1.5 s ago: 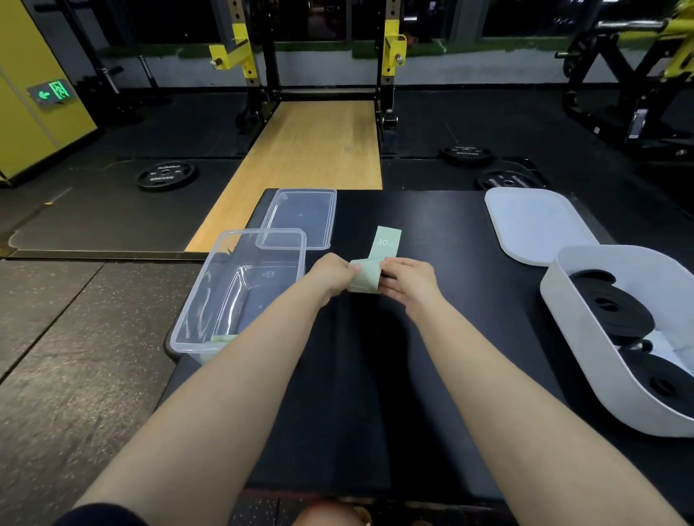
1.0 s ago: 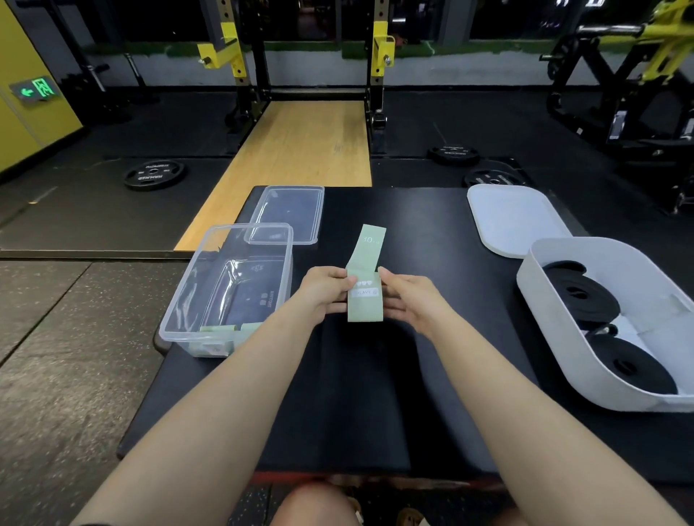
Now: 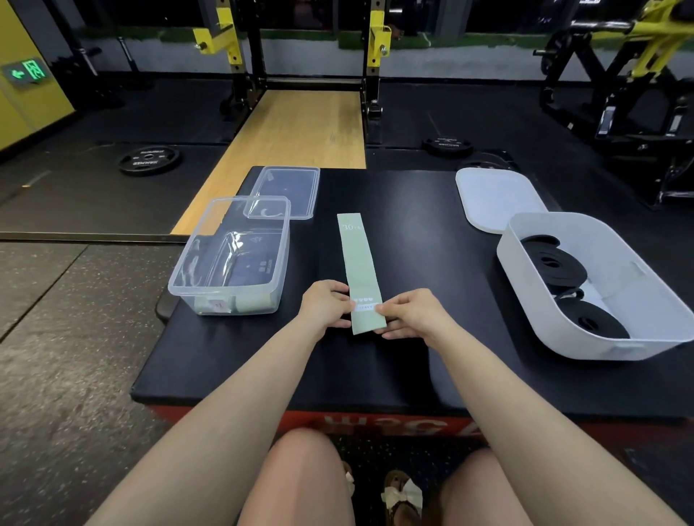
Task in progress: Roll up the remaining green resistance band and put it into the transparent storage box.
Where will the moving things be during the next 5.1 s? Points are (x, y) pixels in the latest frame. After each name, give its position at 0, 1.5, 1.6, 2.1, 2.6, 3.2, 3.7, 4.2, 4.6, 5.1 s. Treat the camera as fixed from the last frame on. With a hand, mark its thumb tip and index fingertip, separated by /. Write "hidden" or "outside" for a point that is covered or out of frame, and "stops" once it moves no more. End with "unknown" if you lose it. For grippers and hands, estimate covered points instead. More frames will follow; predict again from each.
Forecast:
left hand: (354, 305)/(348, 291) (364, 352)/(363, 334) (364, 350)/(363, 335) (363, 327)/(363, 328) (362, 329)/(361, 329) (355, 326)/(360, 323) (351, 314)/(356, 316) (355, 322)/(355, 316) (355, 314)/(355, 314) (357, 314)/(357, 296)
right hand: (375, 309)/(376, 314) (369, 323)/(365, 325) (369, 324)/(365, 326) (366, 319)/(365, 324) (370, 331)/(369, 331) (371, 320)/(368, 321) (369, 317)/(365, 317) (369, 311)/(364, 312) (369, 319)/(365, 307) (372, 308)/(369, 301)

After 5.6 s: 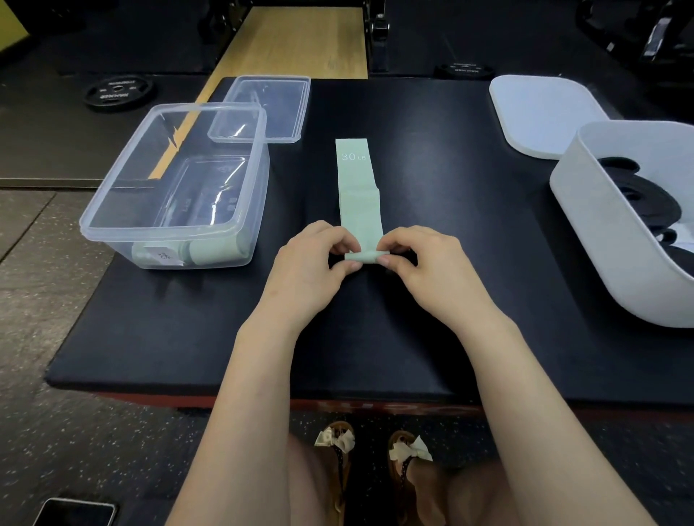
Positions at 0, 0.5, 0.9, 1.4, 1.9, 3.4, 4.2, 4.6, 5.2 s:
green resistance band: (359, 204) (358, 203) (357, 203) (357, 220) (363, 229) (361, 217) (362, 232) (364, 236) (363, 230)
left hand: (357, 260)/(358, 252) (355, 251)/(356, 247) (362, 259)/(359, 233) (364, 276)/(358, 267) (368, 280)/(362, 280) (362, 262)/(360, 244) (364, 273)/(364, 266) (369, 288)/(364, 265) (367, 265)/(362, 258)
right hand: (380, 252)/(376, 249) (376, 257)/(375, 242) (382, 250)/(374, 240) (383, 268)/(372, 261) (384, 274)/(376, 269) (381, 252)/(376, 240) (380, 273)/(372, 261) (382, 272)/(373, 265) (380, 272)/(375, 253)

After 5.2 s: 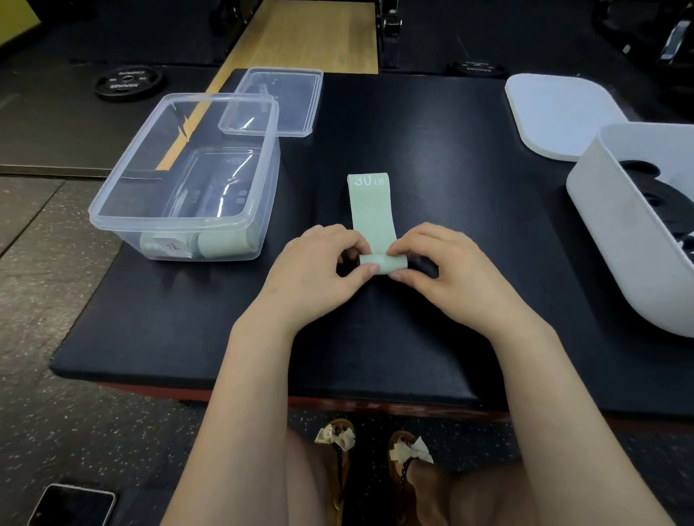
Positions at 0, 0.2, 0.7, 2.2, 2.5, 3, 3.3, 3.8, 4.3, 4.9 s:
green resistance band: (374, 228) (373, 225) (374, 222) (376, 239) (380, 250) (380, 252) (378, 250) (381, 260) (381, 256) (381, 263)
left hand: (377, 264)/(372, 256) (377, 267)/(372, 243) (371, 255)/(372, 241) (385, 271)/(382, 252) (386, 290)/(383, 263) (385, 276)/(379, 267) (381, 259)/(377, 257) (378, 286)/(377, 258) (378, 263)/(374, 258) (376, 273)/(370, 255)
right hand: (390, 271)/(386, 252) (391, 265)/(384, 248) (387, 261)/(387, 236) (387, 279)/(383, 259) (388, 284)/(382, 268) (387, 284)/(381, 256) (391, 278)/(387, 252) (390, 279)/(385, 261) (389, 279)/(388, 247) (390, 270)/(382, 252)

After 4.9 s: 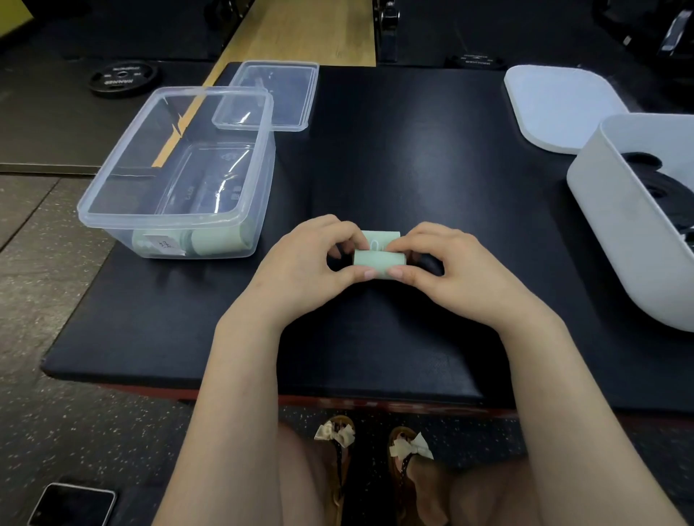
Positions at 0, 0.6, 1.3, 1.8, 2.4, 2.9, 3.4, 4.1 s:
green resistance band: (378, 259) (379, 251) (378, 241) (378, 242) (379, 252) (361, 214) (218, 128) (162, 150)
left hand: (374, 270)/(367, 251) (373, 247)/(365, 240) (371, 250)/(369, 231) (371, 253)/(366, 213) (374, 264)/(370, 236) (356, 230)/(351, 193) (216, 149)/(207, 111) (156, 156)/(164, 132)
right hand: (388, 267)/(380, 248) (388, 268)/(387, 241) (386, 248)/(390, 217) (386, 254)/(387, 231) (388, 264)/(387, 237) (372, 231)/(371, 198) (232, 146)/(237, 114) (168, 158)/(180, 144)

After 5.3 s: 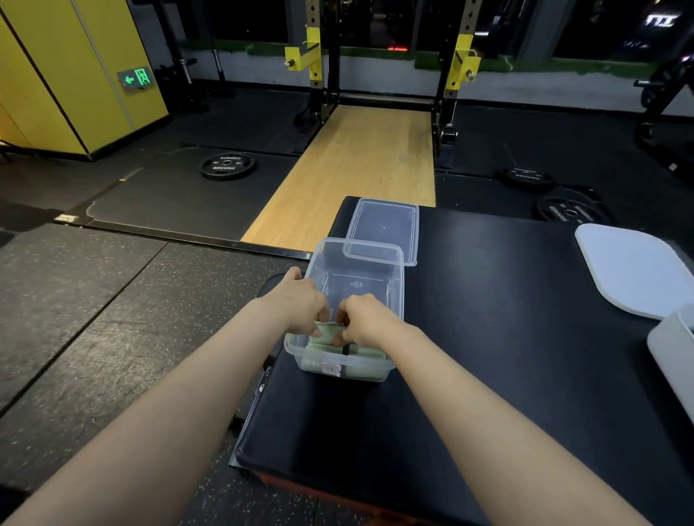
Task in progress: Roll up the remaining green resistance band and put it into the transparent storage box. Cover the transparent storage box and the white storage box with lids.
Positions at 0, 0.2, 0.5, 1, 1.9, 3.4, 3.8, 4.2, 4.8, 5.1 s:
green resistance band: (327, 333) (327, 330) (344, 340) stops
transparent plastic lid: (383, 231) (383, 231) (383, 231) (383, 231) (384, 230) (407, 202) (412, 195) (403, 177) (367, 251) (348, 283)
left hand: (324, 331)/(327, 316) (324, 328)/(329, 310) (329, 314)/(337, 295) (349, 274)/(347, 246) (366, 218)/(360, 212) (361, 216)/(367, 197) (396, 212)/(391, 196) (423, 177)/(403, 170) (318, 241)/(327, 234) (303, 265)/(312, 266)
right hand: (335, 343)/(338, 323) (335, 341)/(341, 321) (341, 323)/(340, 300) (371, 283)/(378, 261) (409, 223)/(418, 220) (439, 230)/(447, 214) (444, 226)/(455, 199) (417, 211)/(423, 176) (422, 271)/(426, 250) (397, 305)/(384, 286)

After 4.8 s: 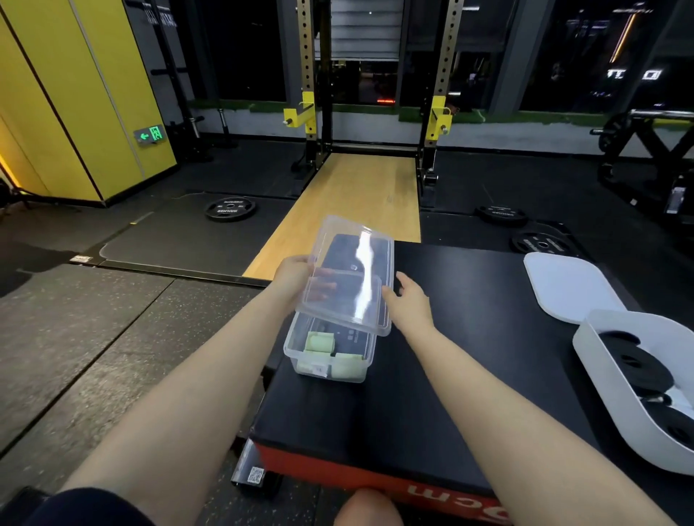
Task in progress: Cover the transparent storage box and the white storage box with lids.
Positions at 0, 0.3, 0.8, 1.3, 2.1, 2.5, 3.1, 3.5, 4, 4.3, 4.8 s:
transparent plastic lid: (348, 274) (334, 299) (337, 313) (337, 313) (365, 313) stops
transparent storage box: (336, 324) (336, 324) (336, 324) (337, 327) (364, 326) stops
left hand: (311, 267)/(318, 262) (300, 286)/(307, 287) (294, 310)/(304, 320) (297, 309)/(308, 311) (323, 312)/(325, 323) (320, 312)/(325, 323) (322, 316)/(326, 302) (330, 304)/(332, 290) (396, 302)/(385, 282) (450, 302)/(438, 283) (524, 304)/(511, 283)
right hand: (387, 286)/(391, 272) (371, 313)/(361, 300) (371, 329)/(362, 324) (370, 327)/(365, 316) (398, 322)/(394, 313) (397, 322)/(399, 311) (395, 323)/(397, 311) (396, 319)/(404, 304) (445, 316)/(454, 298) (497, 317)/(506, 299) (579, 320)/(589, 301)

